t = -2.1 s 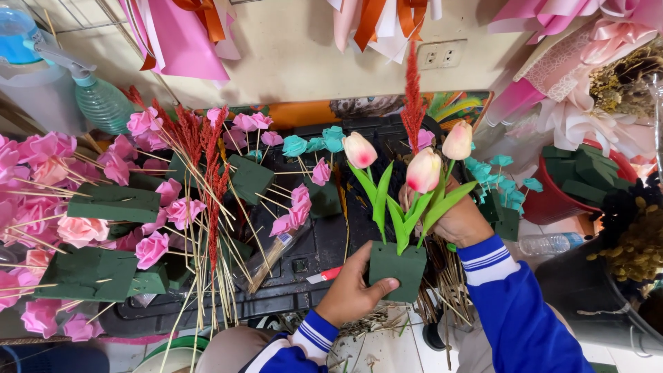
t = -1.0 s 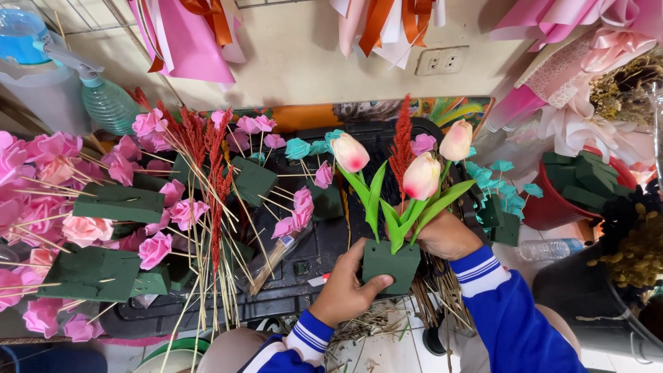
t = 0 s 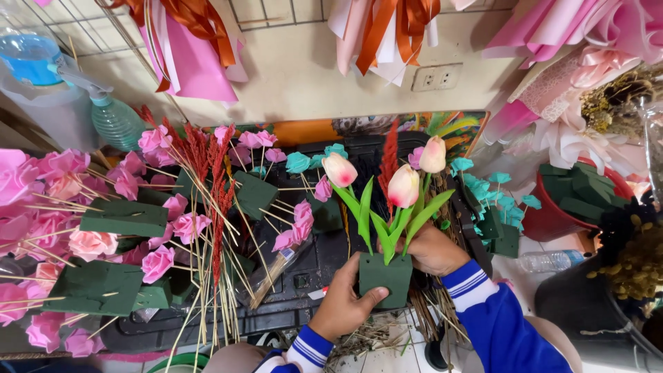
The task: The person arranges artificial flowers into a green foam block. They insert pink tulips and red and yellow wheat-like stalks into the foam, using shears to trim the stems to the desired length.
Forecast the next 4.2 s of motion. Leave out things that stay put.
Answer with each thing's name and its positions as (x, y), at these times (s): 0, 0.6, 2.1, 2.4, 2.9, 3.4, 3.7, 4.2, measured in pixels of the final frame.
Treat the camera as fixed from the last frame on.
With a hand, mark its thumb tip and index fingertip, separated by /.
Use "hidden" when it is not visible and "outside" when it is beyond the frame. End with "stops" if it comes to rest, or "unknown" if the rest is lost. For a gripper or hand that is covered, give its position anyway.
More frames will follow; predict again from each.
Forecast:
green foam block with pink tulips: (384, 280) (385, 280) (386, 280) (386, 282) (385, 281) (382, 276) (367, 258) (350, 245)
red wheat-like stalk: (390, 161) (387, 170) (385, 166) (379, 171) (382, 167) (382, 147) (352, 132) (326, 147)
left hand: (389, 283)/(386, 258) (389, 285)/(385, 260) (391, 286)/(387, 260) (391, 288)/(386, 263) (391, 286)/(387, 258) (387, 281)/(380, 252) (371, 262)/(362, 236) (356, 247)/(345, 234)
right hand: (383, 248)/(383, 244) (383, 249)/(384, 246) (384, 246)/(382, 245) (384, 246)/(381, 245) (385, 245)/(381, 245) (387, 242)/(398, 244) (397, 219)/(387, 221) (388, 256)/(381, 247)

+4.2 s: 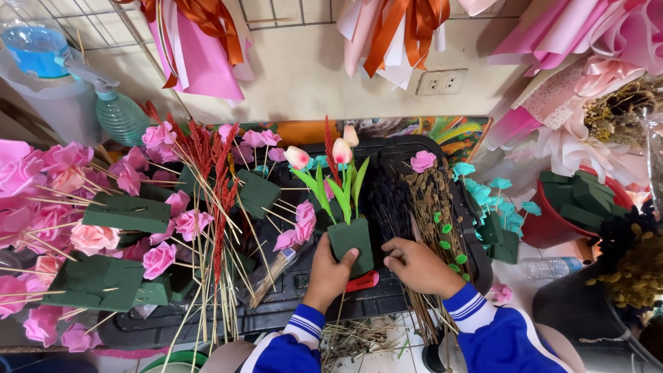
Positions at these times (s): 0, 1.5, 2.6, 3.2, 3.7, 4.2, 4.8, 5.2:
green foam block with pink tulips: (351, 246) (430, 254) (389, 285) (361, 313) (367, 319) stops
red wheat-like stalk: (330, 147) (467, 152) (389, 179) (344, 213) (345, 230) stops
yellow wheat-like stalk: hidden (355, 213) (301, 182) (296, 175) (330, 207) (340, 213) (334, 219) (346, 208)
dark-handled shears: (417, 233) (417, 233) (417, 233) (417, 233) (417, 233) (417, 243) (420, 242) (449, 249)
left hand: (357, 248)/(347, 235) (350, 272)/(352, 274) (328, 286)/(334, 289) (323, 268)/(329, 272) (341, 299)/(347, 305) (346, 302)/(353, 309) (345, 302)/(352, 310) (348, 299)/(354, 304)
right hand: (389, 257)/(382, 249) (445, 243)/(442, 238) (399, 271)/(396, 268) (369, 292)/(368, 278) (388, 273)/(391, 278) (412, 264)/(426, 253) (434, 267)/(430, 252) (449, 270)/(456, 244)

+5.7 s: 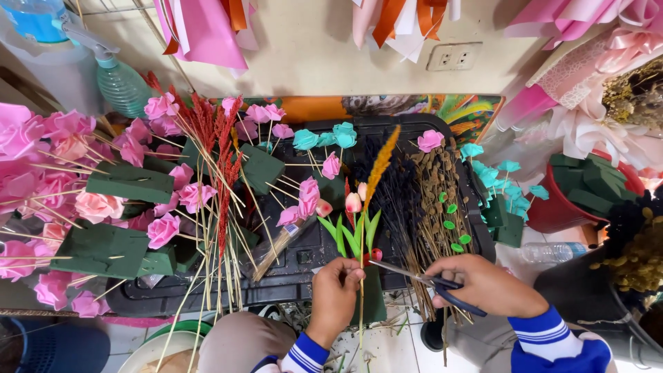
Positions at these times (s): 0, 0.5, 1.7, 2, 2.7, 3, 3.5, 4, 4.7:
yellow wheat-like stalk: (380, 166) (380, 166) (447, 261) (440, 252) (329, 180) (349, 198) (391, 203) (436, 192) (465, 191)
dark-handled shears: (430, 282) (427, 283) (420, 301) (419, 300) (442, 238) (437, 227) (426, 233) hidden hidden
left hand: (358, 270)/(362, 272) (359, 270)/(364, 276) (401, 291)/(402, 292) (400, 288)/(400, 290) (355, 251)/(358, 248) (361, 254)/(364, 254) (381, 271)/(380, 274) (360, 276)/(338, 272) (356, 285)/(347, 271)
right hand: (429, 304)/(422, 281) (424, 305)/(416, 286) (428, 323)/(428, 314) (427, 319)/(426, 312) (452, 253)/(442, 240) (437, 236)/(446, 230) (381, 259)/(377, 263) (400, 241)/(400, 246) (417, 231)/(411, 232)

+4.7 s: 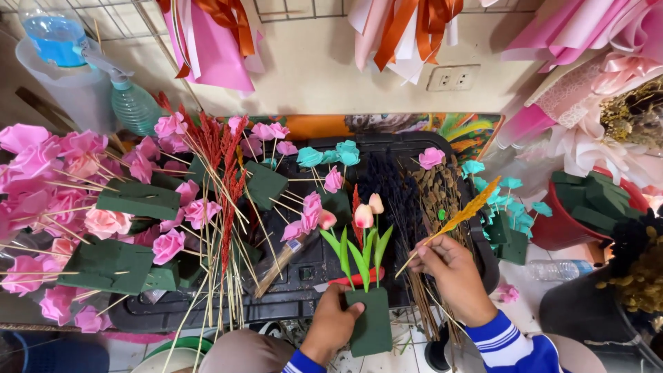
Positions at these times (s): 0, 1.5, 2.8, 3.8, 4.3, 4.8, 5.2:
green foam block with pink tulips: (369, 321) (383, 291) (381, 294) (374, 294) (376, 293) (374, 294) (366, 291)
red wheat-like stalk: (356, 202) (393, 179) (377, 170) (371, 178) (377, 178) (364, 173) (372, 171)
yellow wheat-like stalk: (468, 209) (487, 195) (442, 195) (438, 207) (448, 210) (435, 210) (414, 211)
left hand: (360, 303)/(350, 289) (377, 288)/(373, 273) (372, 286)/(368, 268) (388, 293)/(368, 277) (391, 292)/(371, 276) (388, 293)/(368, 276) (378, 284)/(360, 272)
right hand: (421, 249)/(415, 249) (426, 248)/(424, 248) (404, 257)/(406, 264) (397, 266)/(398, 273) (402, 265)/(402, 269) (395, 267)/(397, 271) (432, 248)/(435, 242)

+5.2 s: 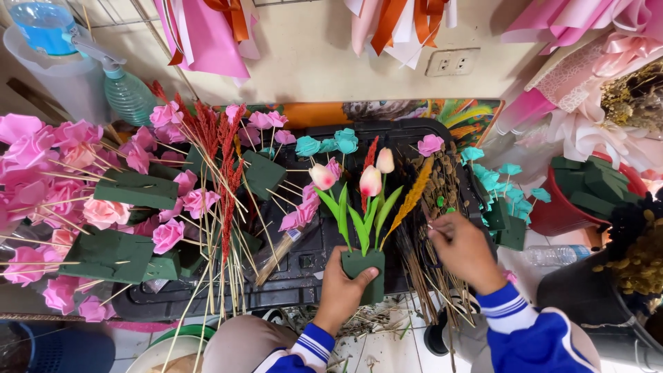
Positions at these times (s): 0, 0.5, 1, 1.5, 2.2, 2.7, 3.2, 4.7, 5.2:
green foam block with pink tulips: (364, 276) (377, 332) (362, 331) (360, 328) (361, 337) stops
red wheat-like stalk: (370, 157) (377, 215) (344, 214) (336, 223) stops
yellow wheat-like stalk: (412, 197) (416, 251) (390, 241) (383, 245) (388, 247) stops
dark-handled shears: (428, 220) (439, 239) (431, 235) (439, 225) (463, 225) (458, 220) (434, 230) (420, 307) (417, 313)
red wheat-like stalk: hidden hidden hidden hidden hidden (203, 128) (289, 155) (352, 229) (355, 229)
left hand: (376, 269)/(358, 258) (388, 316)/(371, 305) (368, 309)/(348, 303) (386, 351)/(344, 306) (216, 167)/(210, 161) (232, 179)/(208, 174) (333, 320)/(332, 306) (379, 372)/(380, 365) (386, 371)/(383, 366)
right hand: (430, 233)/(433, 227) (439, 249)/(450, 234) (434, 251)/(448, 226) (456, 251)/(454, 221) (468, 242)/(476, 223) (465, 238)/(468, 214) (436, 252)/(431, 227) (428, 329)/(420, 310) (423, 332)/(416, 315)

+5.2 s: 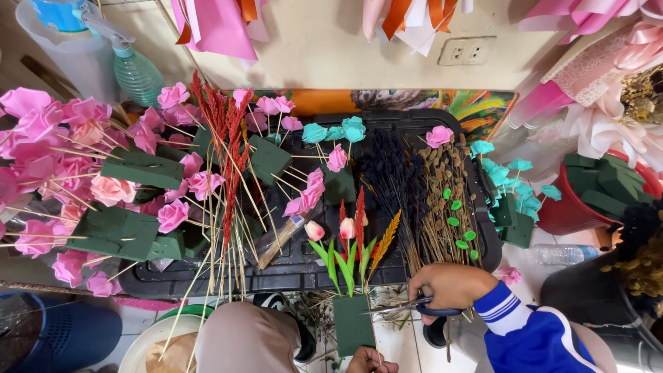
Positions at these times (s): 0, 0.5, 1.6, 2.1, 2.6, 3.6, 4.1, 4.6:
dark-handled shears: (416, 305) (421, 298) (429, 305) (491, 236) (486, 237) (485, 243) (486, 263) (465, 278)
red wheat-like stalk: (359, 220) (363, 210) (409, 225) (405, 184) stops
red wheat-like stalk: hidden hidden hidden hidden (228, 124) (233, 138) (363, 187) (389, 182)
left hand: (384, 361)/(380, 356) (363, 347)/(351, 351) (386, 284)/(392, 281) (423, 243)/(401, 222) (245, 173)/(236, 163) (340, 280)/(328, 269) (401, 329)/(396, 319) (401, 320)/(398, 303)
right hand: (422, 324)/(416, 307) (431, 317)/(425, 304) (447, 319)/(441, 313) (478, 240)/(496, 244) (474, 243)/(489, 245) (475, 251)/(482, 251) (488, 280)/(485, 266) (469, 293)/(469, 287)

